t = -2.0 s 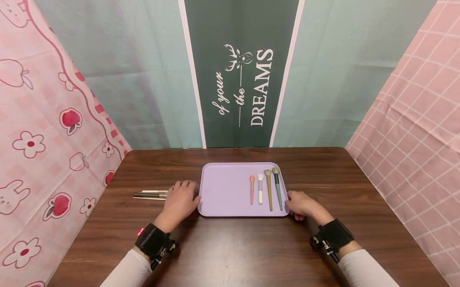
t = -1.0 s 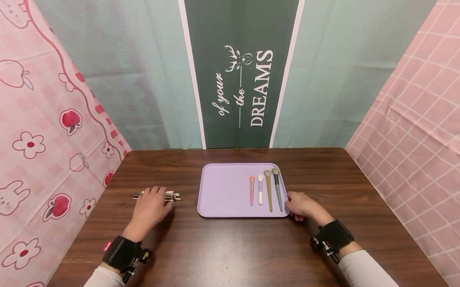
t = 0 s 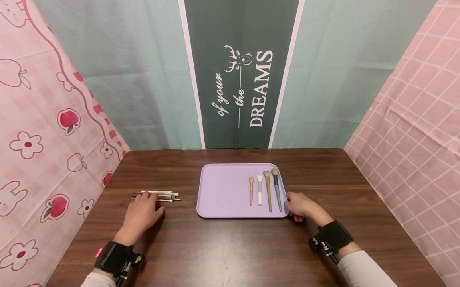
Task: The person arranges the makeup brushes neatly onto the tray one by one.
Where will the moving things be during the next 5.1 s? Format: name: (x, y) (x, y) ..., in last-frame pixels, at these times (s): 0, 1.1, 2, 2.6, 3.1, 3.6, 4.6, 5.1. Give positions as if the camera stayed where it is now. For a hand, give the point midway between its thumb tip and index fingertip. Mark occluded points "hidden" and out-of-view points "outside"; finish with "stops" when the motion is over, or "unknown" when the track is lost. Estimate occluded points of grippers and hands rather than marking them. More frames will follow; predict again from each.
thin white makeup brush: (160, 200) (161, 203) (164, 202) (169, 199) (174, 195) (179, 193) (193, 197) (202, 194)
left hand: (161, 206) (159, 206) (161, 206) (168, 201) (171, 200) (177, 199) (195, 196) (202, 193)

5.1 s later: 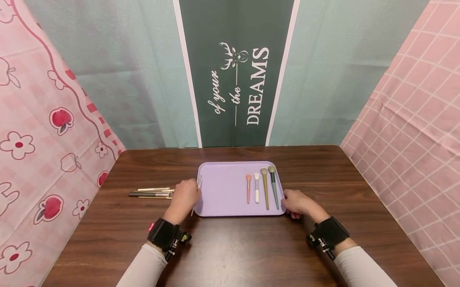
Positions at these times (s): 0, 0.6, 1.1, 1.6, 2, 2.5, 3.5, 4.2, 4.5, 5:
thin white makeup brush: (198, 194) (210, 188) (217, 185) (223, 185) (229, 181) (232, 177) (241, 178) stops
left hand: (199, 192) (210, 190) (216, 188) (224, 187) (229, 185) (233, 185) (242, 185) stops

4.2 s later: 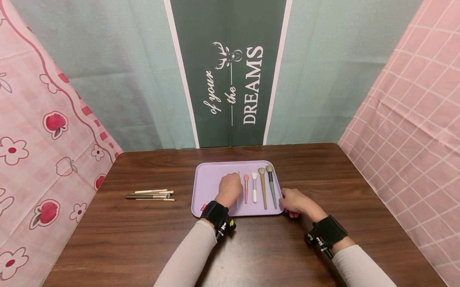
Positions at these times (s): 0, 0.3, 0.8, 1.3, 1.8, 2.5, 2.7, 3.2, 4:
left hand: (242, 186) (242, 185) (242, 185) (242, 184) (237, 184) (218, 189) (213, 191) (195, 196) (172, 202)

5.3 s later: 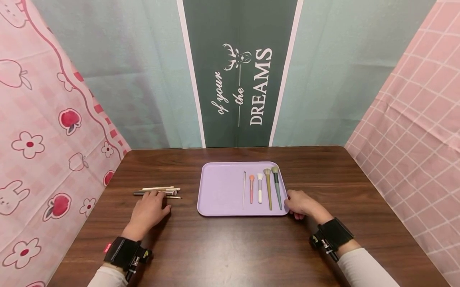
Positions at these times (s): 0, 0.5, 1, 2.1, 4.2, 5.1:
thin gray-green makeup brush: (169, 197) (169, 197) (168, 199) (170, 198) (185, 189) (194, 185)
left hand: (168, 204) (168, 203) (164, 201) (166, 202) (182, 196) (193, 193)

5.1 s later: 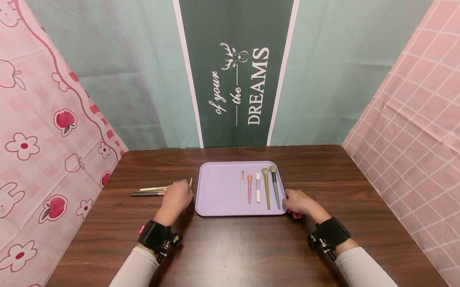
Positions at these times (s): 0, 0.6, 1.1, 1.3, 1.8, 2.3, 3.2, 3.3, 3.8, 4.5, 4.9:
thin gray-green makeup brush: (190, 187) (197, 184) (204, 182) (207, 183) (210, 185) (218, 183) (230, 185) (231, 185) (235, 186) stops
left hand: (190, 193) (197, 190) (203, 189) (205, 188) (211, 187) (219, 184) (232, 184) (233, 184) (237, 184) stops

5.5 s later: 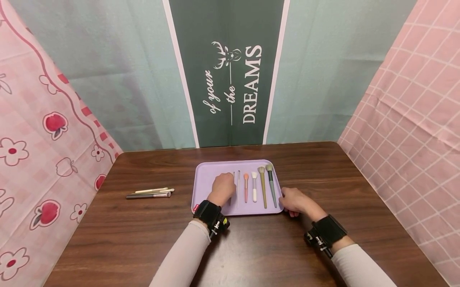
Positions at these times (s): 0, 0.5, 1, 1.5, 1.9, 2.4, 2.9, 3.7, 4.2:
left hand: (236, 186) (236, 186) (235, 183) (229, 183) (219, 185) (205, 187) (187, 190) (164, 195) (157, 198)

